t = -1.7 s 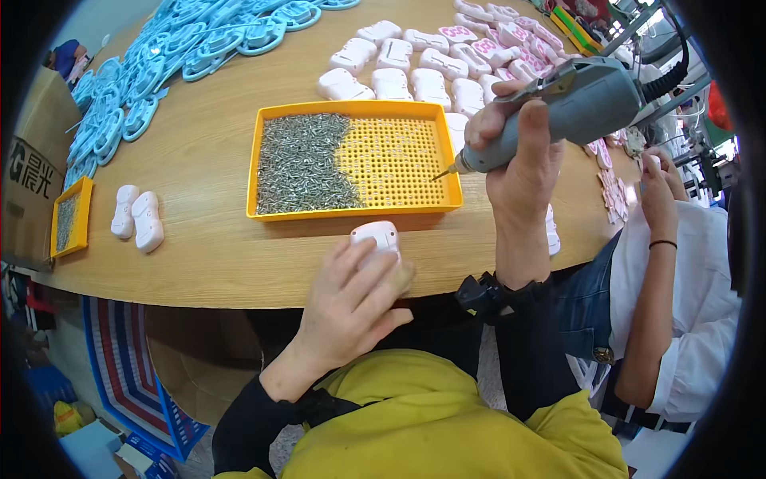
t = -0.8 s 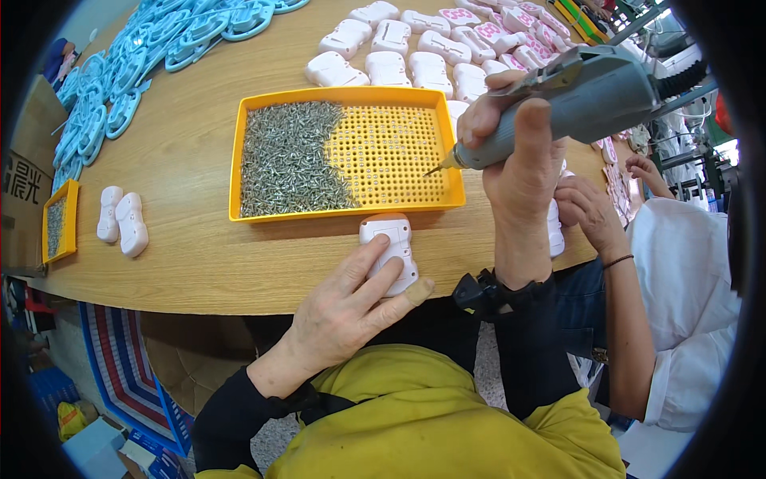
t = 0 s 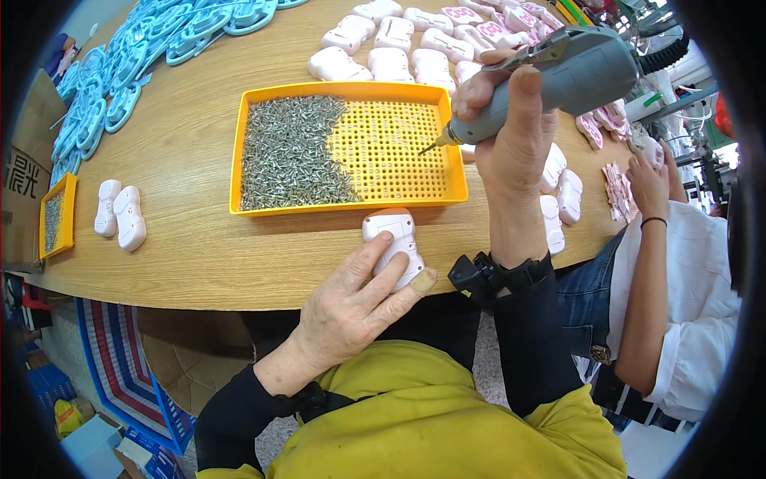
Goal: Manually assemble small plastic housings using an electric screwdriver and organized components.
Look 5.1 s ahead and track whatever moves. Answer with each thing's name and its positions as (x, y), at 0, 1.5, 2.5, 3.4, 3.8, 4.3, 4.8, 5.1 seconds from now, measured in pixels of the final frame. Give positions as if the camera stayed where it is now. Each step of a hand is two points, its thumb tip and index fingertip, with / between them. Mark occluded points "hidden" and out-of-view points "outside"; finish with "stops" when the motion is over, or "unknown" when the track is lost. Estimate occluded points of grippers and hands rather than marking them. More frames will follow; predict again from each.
grey electric screwdriver: (548, 86) (575, 200) (646, 197) (669, 213) (634, 122) (566, 88) (556, 86) (591, 125)
pale pink plastic housing: (394, 249) (392, 250) (322, 260) hidden hidden (150, 228) stops
pale pink plastic housing: (339, 67) (339, 67) (339, 67) (299, 57) (284, 55) (361, 259) (372, 257) (379, 246)
left hand: (395, 292)/(427, 272) (401, 292)/(421, 271) (364, 300)/(383, 273) (359, 77)/(359, 15) (295, 58)/outside (364, 301)/(393, 211) (378, 306)/(363, 210) (387, 309)/(391, 250)
right hand: (529, 77)/(484, 57) (560, 256)/(461, 157) (691, 257)/(613, 130) (691, 247)/(647, 174) (635, 139)/(555, 78) (549, 86)/(506, 65) (553, 88)/(497, 65) (651, 145)/(545, 60)

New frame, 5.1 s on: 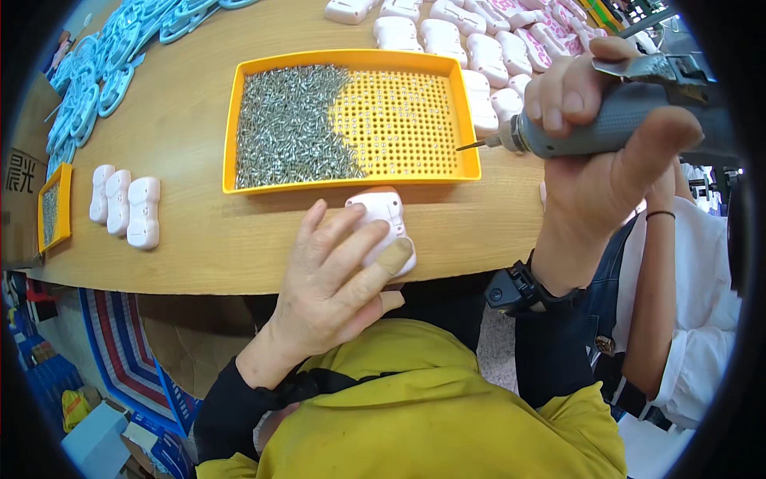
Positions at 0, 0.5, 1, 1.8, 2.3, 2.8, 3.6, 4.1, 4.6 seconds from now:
grey electric screwdriver: (622, 114) (592, 95) (575, 85) (574, 95) (567, 95) (547, 83) (602, 96) (581, 104) (558, 54)
pale pink plastic housing: (383, 230) (381, 234) (380, 230) (379, 231) (378, 231) (378, 231) (374, 240) (365, 247) hidden
left hand: (390, 297)/(396, 236) (394, 285)/(415, 254) (396, 282)/(422, 254) (394, 282)/(418, 254) (395, 283)/(419, 254) (396, 288)/(415, 257) (395, 286)/(417, 263) (393, 280)/(406, 259) (365, 321)/(368, 301)
right hand: (685, 146)/(572, 38) (600, 101)/(525, 48) (563, 83)/(509, 56) (569, 109)/(483, 59) (558, 116)/(479, 69) (565, 110)/(448, 50) (653, 125)/(528, 31) (572, 118)/(515, 79) (514, 69)/(490, 31)

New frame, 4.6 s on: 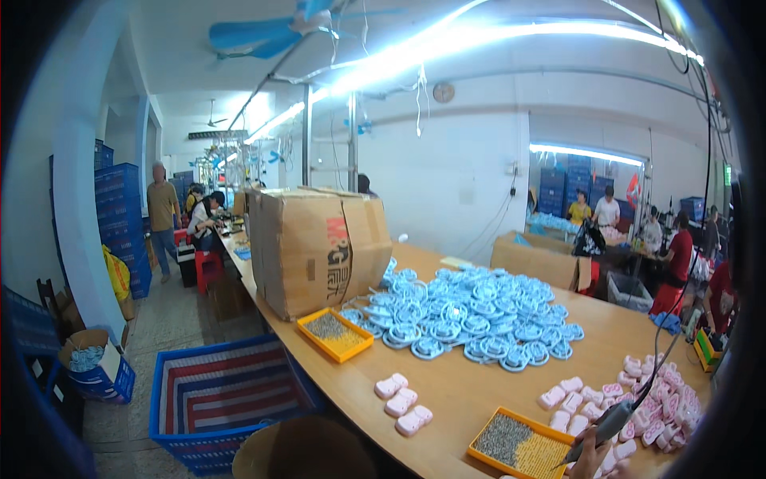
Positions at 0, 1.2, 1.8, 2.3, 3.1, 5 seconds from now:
grey electric screwdriver: (608, 425) (604, 427) (584, 425) (555, 419) (539, 403) (571, 398)
left hand: outside outside (561, 463)/(570, 417) (553, 448)/(550, 442) (540, 434)/(540, 420) (592, 411)/(584, 398)

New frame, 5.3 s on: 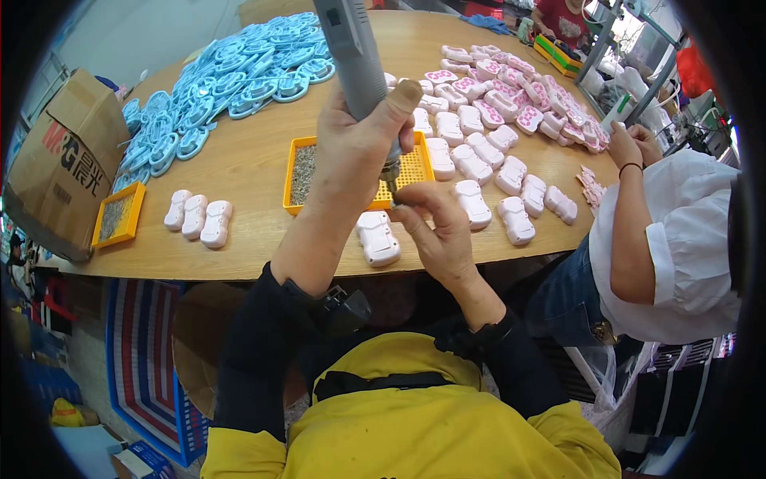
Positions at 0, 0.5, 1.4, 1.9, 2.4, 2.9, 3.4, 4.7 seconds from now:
grey electric screwdriver: (361, 72) (362, 75) (468, 95) (452, 111) (449, 123) (440, 123) (417, 119) (404, 116)
small metal ring: (396, 204) (391, 180) hidden hidden hidden hidden hidden hidden
left hand: (420, 86)/(383, 52) (409, 83)/(398, 85) (384, 271)/(367, 195) (400, 272)/(385, 198) (382, 269)/(394, 235) (369, 268)/(384, 240) stops
right hand: (398, 207)/(400, 193) (392, 187)/(406, 167) (436, 111)/(446, 93) (423, 115)/(422, 100) (437, 122)/(423, 115) (420, 126)/(417, 125) (410, 119)/(395, 115) (394, 116)/(385, 116)

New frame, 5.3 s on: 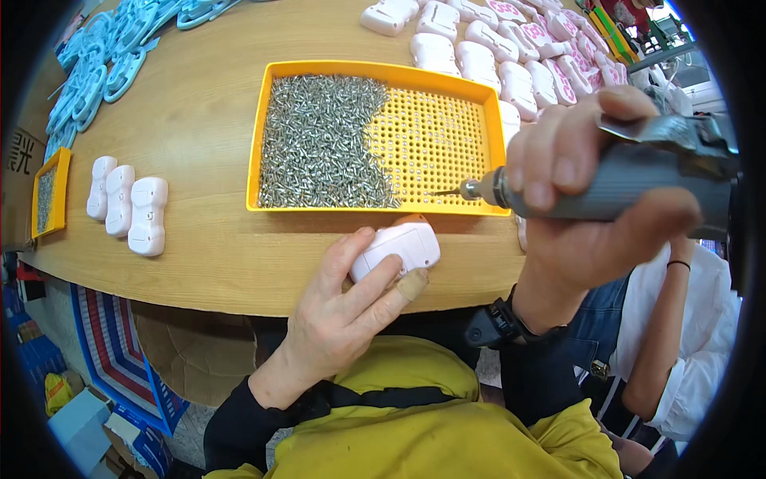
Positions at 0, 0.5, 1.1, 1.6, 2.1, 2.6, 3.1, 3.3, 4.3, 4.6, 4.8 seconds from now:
grey electric screwdriver: (622, 180) (624, 270) (610, 296) (603, 301) (602, 308) (646, 182) (601, 140) (602, 140) (624, 158) (703, 259) (701, 297)
pale pink plastic housing: (395, 249) (396, 248) (401, 251) (400, 251) (399, 251) (189, 255) (159, 181) (188, 187) stops
left hand: (382, 298)/(413, 276) (382, 298)/(407, 277) (391, 298)/(400, 271) (393, 297)/(400, 272) (389, 301)/(403, 272) (203, 288)/(154, 265) (286, 233)/(264, 168) (302, 235)/(289, 171) (341, 255)/(337, 202) (494, 280)/(530, 244) (525, 242)/(561, 194)
right hand: (699, 240)/(585, 69) (678, 327)/(567, 160) (603, 367)/(499, 190) (581, 376)/(484, 197) (615, 395)/(522, 203) (683, 227)/(572, 94) (594, 173)/(523, 90) (586, 175)/(526, 95) (667, 223)/(551, 100) unknown

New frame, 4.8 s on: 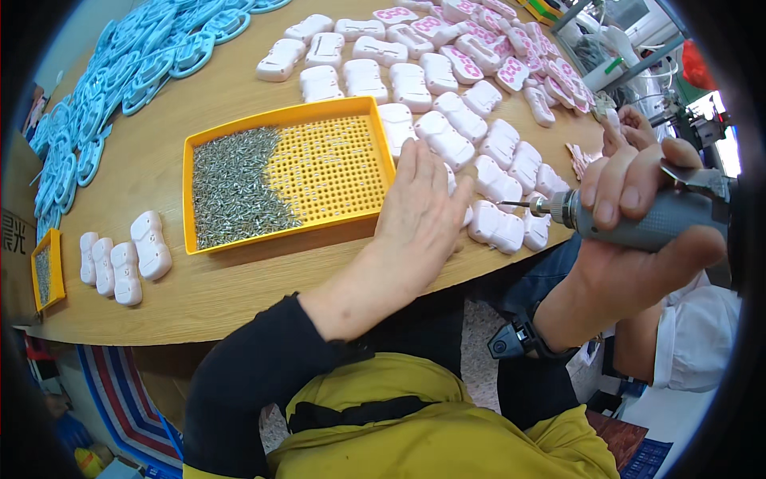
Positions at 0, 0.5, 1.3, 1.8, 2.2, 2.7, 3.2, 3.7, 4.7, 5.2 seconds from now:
grey electric screwdriver: (646, 213) (603, 259) (468, 225) (480, 228) (586, 152) (541, 75) (416, 62) (389, 69) (358, 264) (367, 241)
pale pink plastic housing: (455, 198) (375, 270) (344, 264) (344, 254) (142, 222) (124, 195) stops
pale pink plastic housing: (321, 84) (321, 84) (321, 84) (321, 84) (321, 84) (321, 89) (316, 84) (319, 83) (302, 280) (303, 267)
left hand: (450, 228)/(470, 170) (385, 307)/(394, 226) (352, 305)/(336, 248) (355, 278)/(335, 222) (135, 219)/(108, 177) (324, 93)/(349, 60) (315, 102)/(346, 61) (328, 95)/(350, 35) (327, 309)/(267, 226) (324, 315)/(325, 284)
right hand: (718, 283)/(669, 127) (668, 324)/(605, 173) (421, 281)/(373, 180) (475, 320)/(380, 154) (600, 194)/(507, 100) (550, 96)/(456, 60) (378, 82)/(346, 68) (361, 84)/(337, 81) (340, 350)/(293, 183) (366, 310)/(303, 172)

